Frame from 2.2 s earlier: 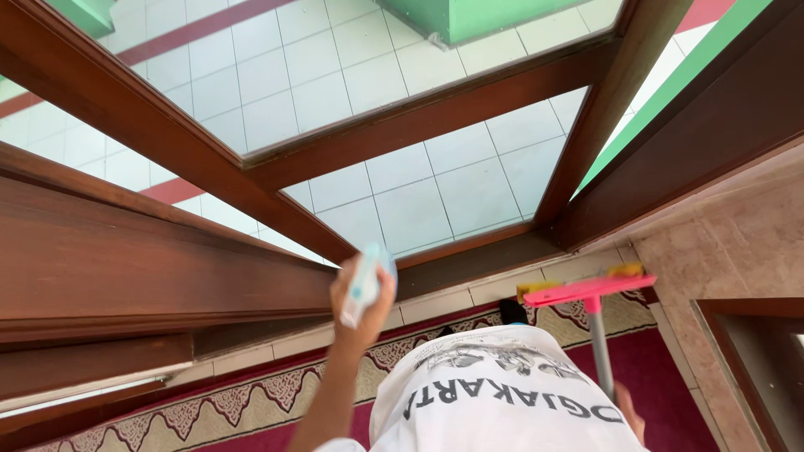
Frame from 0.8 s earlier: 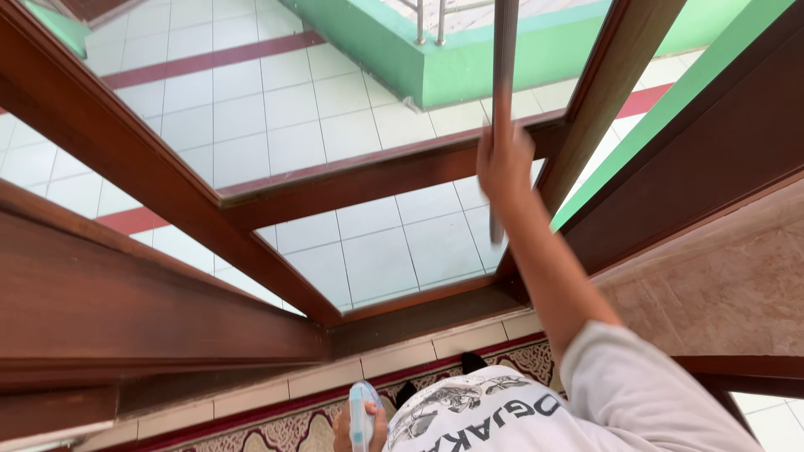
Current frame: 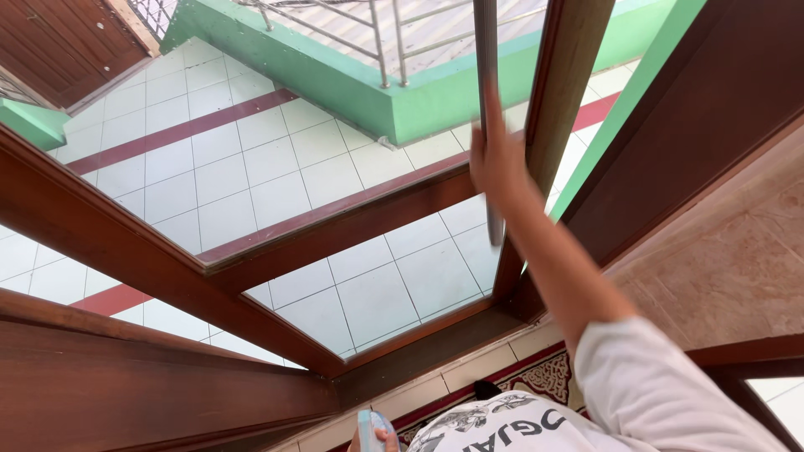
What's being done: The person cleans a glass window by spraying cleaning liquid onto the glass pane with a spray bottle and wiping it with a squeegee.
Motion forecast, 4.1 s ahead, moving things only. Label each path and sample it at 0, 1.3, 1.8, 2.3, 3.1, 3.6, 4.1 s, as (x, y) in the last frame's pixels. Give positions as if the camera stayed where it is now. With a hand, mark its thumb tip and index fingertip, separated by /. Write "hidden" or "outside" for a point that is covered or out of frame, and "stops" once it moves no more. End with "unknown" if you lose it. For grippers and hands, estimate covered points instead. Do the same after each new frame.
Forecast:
clear blue spray bottle: (372, 432) outside outside outside outside outside outside
pink squeegee with gray handle: (486, 56) (401, 107) (324, 140) (333, 152) (345, 168) (384, 229) (401, 231)
left hand: (389, 421)/(380, 418) outside outside outside outside outside outside
right hand: (480, 131)/(495, 87) (407, 179)/(409, 141) (356, 209)/(348, 177) unknown

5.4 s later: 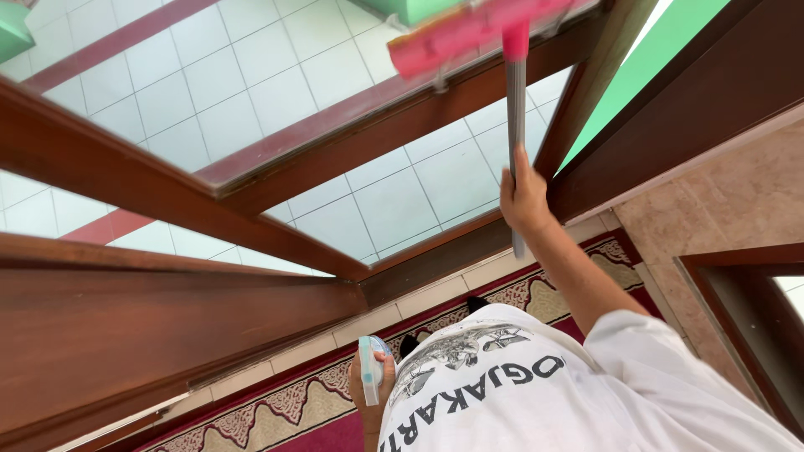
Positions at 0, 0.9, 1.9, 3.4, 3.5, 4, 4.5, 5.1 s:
clear blue spray bottle: (373, 364) (383, 344) (389, 353) (385, 364) (383, 364) (378, 376) (381, 373) (388, 351)
pink squeegee with gray handle: (516, 94) (530, 63) (488, 111) (421, 72) (396, 80) (401, 166) (390, 96) (402, 47)
left hand: (390, 358)/(378, 352) (397, 338)/(384, 329) (407, 350)/(386, 331) (402, 359)/(382, 342) (402, 360)/(383, 345) (396, 369)/(374, 358) (398, 365)/(383, 360) (407, 347)/(385, 333)
right hand: (505, 162)/(521, 133) (506, 140)/(529, 102) (495, 19)/outside (410, 98)/(437, 45) (387, 87)/(407, 33) (422, 225)/(423, 198) (413, 168)/(420, 134) (396, 61)/(406, 9)

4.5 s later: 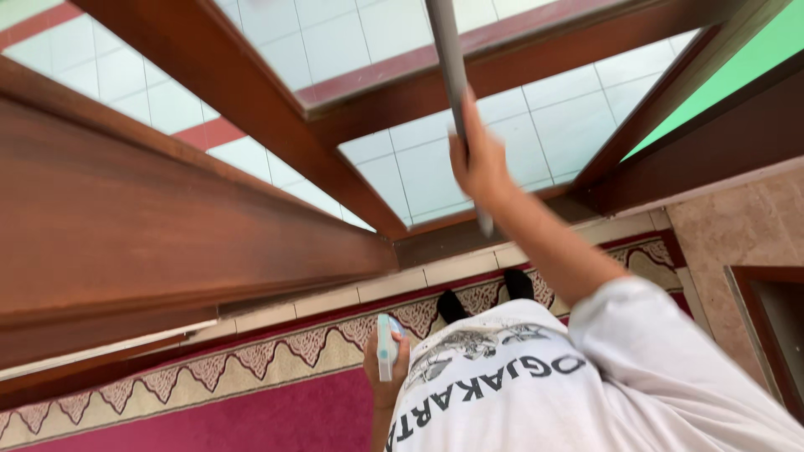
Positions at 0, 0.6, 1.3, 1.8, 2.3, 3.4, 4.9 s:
clear blue spray bottle: (387, 344) (397, 323) (405, 327) (399, 327) (409, 328) (393, 331) (398, 329)
pink squeegee with gray handle: (447, 50) outside outside (584, 91) outside (524, 104) (516, 21)
left hand: (405, 339)/(391, 331) (417, 323)/(398, 305) (425, 324)/(406, 306) (419, 323)/(407, 315) (426, 324)/(404, 305) (412, 331)/(393, 305) (419, 330)/(403, 308)
right hand: (457, 136)/(473, 98) (463, 6)/outside (559, 5)/outside (570, 149)/(598, 118) outside (507, 173)/(533, 140) (511, 123)/(531, 81)

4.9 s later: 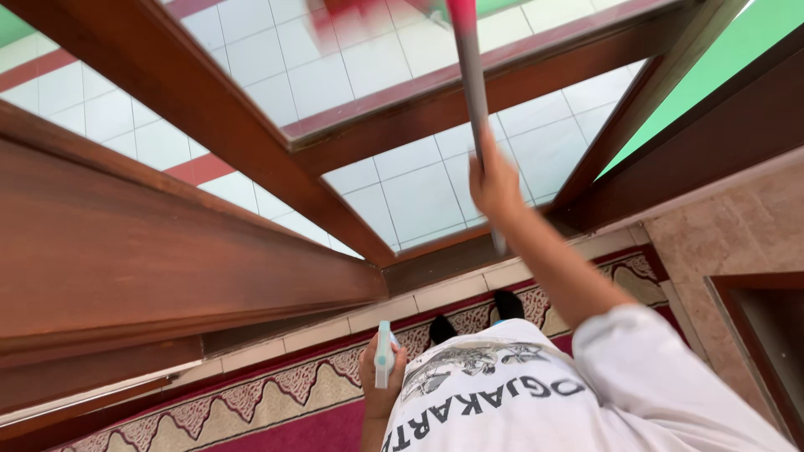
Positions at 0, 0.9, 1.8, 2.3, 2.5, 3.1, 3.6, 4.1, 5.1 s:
clear blue spray bottle: (384, 352) (388, 348) (397, 344) (397, 336) (395, 338) (401, 344) (407, 350) (416, 350) (437, 342)
pink squeegee with gray handle: (471, 73) (535, 123) (517, 141) (513, 42) (486, 138) (431, 72) (530, 103) (526, 155) (487, 178)
left hand: (404, 352)/(388, 331) (408, 343)/(392, 327) (414, 341)/(393, 324) (415, 333)/(396, 315) (413, 336)/(395, 317) (420, 342)/(406, 322) (423, 348)/(407, 328) (434, 351)/(418, 330) (450, 339)/(434, 324)
right hand: (475, 158)/(487, 122) (526, 181)/(541, 154) (513, 195)/(527, 169) (502, 71)/(526, 35) (479, 198)/(494, 169) (433, 135)/(443, 97) (526, 127)/(536, 109) (520, 197)/(537, 171) (486, 230)/(496, 212)

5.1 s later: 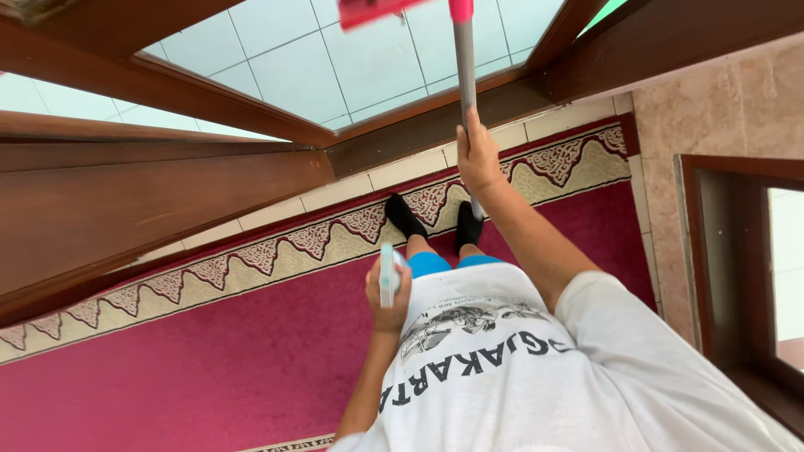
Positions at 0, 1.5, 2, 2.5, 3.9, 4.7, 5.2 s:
clear blue spray bottle: (391, 272) (425, 84) (444, 78) (439, 102) (349, 332) (364, 320) (376, 315)
pink squeegee with gray handle: (465, 60) (513, 147) (533, 146) (522, 157) (382, 94) (365, 108) (384, 90)
left hand: (407, 268)/(388, 253) (447, 77)/(420, 55) (461, 76)/(439, 52) (453, 106)/(431, 87) (369, 343)/(352, 322) (382, 334)/(367, 313) (392, 326)/(374, 306)
right hand: (460, 135)/(473, 112) (520, 203)/(533, 178) (532, 201)/(541, 187) (519, 200)/(528, 193) (384, 147)/(392, 121) (371, 156)/(377, 134) (386, 140)/(395, 120)

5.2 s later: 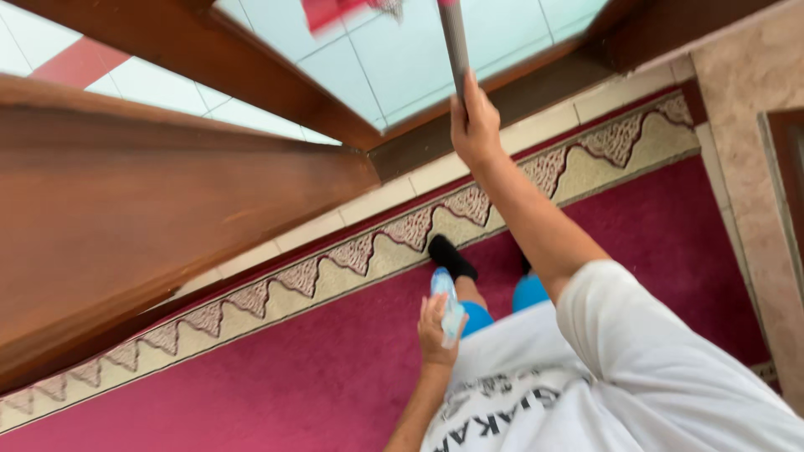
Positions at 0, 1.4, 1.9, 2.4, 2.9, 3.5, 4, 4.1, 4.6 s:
clear blue spray bottle: (447, 305) (503, 301) stops
pink squeegee with gray handle: (455, 43) (536, 41) (483, 44) (479, 70) (468, 107) (401, 132) (379, 87) (395, 88) (416, 75)
left hand: (466, 317)/(445, 295) (510, 314)/(507, 301) stops
right hand: (455, 103)/(470, 75) (529, 80)/(546, 54) (480, 45)/(493, 20) (469, 103)/(486, 80) (463, 145)/(475, 122) (408, 163)/(408, 146) (380, 99)/(385, 79) (395, 123)/(401, 108) (415, 89)/(421, 69)

